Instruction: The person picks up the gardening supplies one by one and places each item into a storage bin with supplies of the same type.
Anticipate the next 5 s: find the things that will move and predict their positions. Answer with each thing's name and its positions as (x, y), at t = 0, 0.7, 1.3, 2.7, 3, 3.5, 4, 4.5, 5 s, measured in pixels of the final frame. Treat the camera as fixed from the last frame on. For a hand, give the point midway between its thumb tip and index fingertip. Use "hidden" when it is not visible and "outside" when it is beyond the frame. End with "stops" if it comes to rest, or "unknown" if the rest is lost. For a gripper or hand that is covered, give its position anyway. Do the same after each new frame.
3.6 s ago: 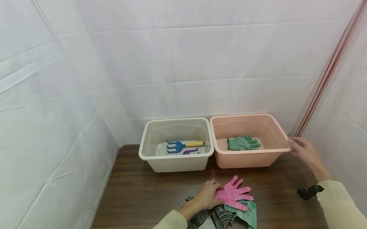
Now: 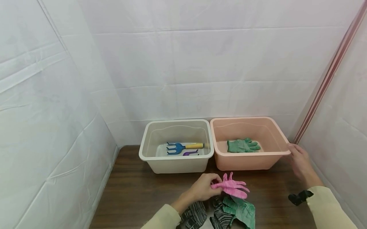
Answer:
pink gardening glove: (231, 186) (233, 184) (235, 178) (233, 174) (233, 173) (231, 171) stops
left hand: (217, 184) (219, 181) (221, 177) (219, 173) (218, 172) (217, 172) (218, 171) (218, 166) (216, 167)

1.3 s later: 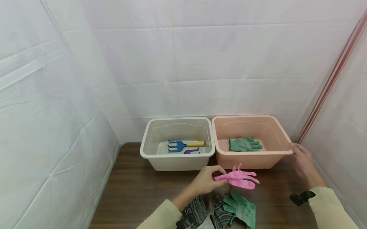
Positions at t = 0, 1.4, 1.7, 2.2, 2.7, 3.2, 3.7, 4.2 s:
pink gardening glove: (236, 177) (234, 173) (234, 172) (232, 169) (234, 168) (232, 169) (232, 169) hidden
left hand: (222, 176) (220, 172) (219, 171) (218, 171) (219, 170) (219, 165) (217, 166) unknown

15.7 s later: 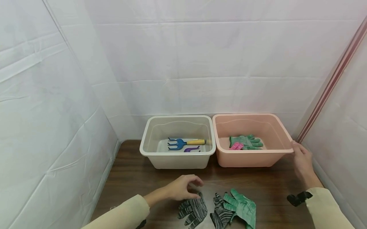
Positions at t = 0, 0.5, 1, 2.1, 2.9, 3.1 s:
gray and black striped glove: (195, 208) (195, 208) (195, 208) (196, 208) (198, 200) (199, 198)
left hand: (197, 186) (197, 195) (196, 197) (195, 192) (195, 185) (195, 183)

